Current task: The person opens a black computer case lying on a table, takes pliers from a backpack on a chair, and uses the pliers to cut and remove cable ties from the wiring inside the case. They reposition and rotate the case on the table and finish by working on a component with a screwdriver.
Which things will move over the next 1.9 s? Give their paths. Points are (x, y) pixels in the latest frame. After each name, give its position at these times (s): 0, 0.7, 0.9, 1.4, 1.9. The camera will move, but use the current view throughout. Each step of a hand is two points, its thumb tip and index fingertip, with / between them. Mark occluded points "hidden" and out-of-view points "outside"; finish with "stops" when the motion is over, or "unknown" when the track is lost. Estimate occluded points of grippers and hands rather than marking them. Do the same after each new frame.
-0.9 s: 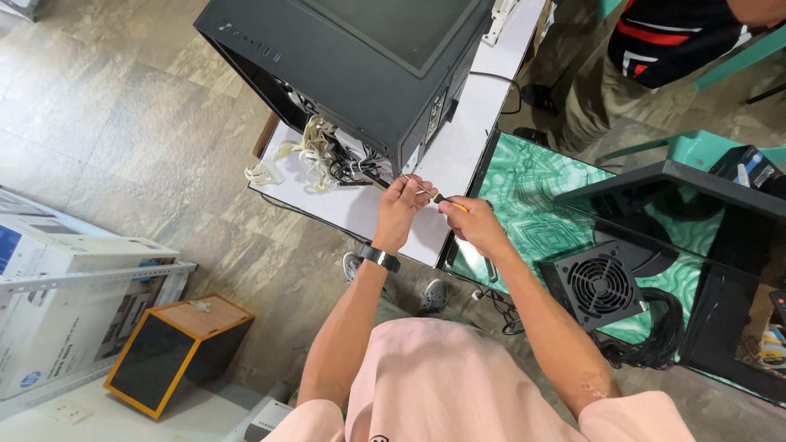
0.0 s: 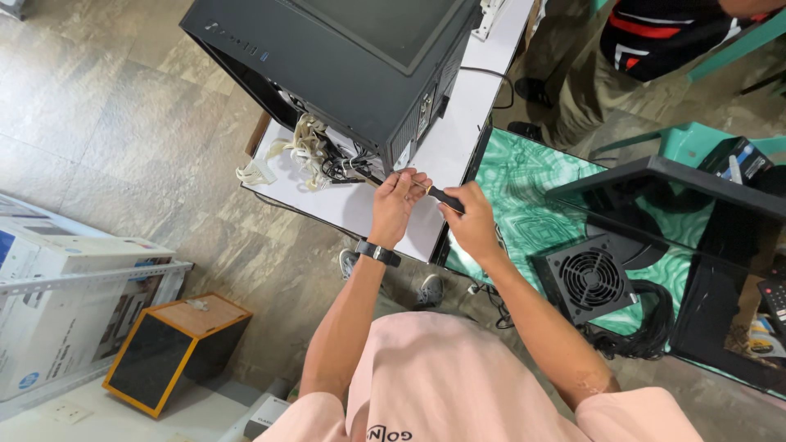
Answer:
right hand: (440, 205)/(446, 190) (458, 188)/(454, 181) (456, 190)/(453, 189) (474, 187)/(455, 200) (467, 199)/(452, 204)

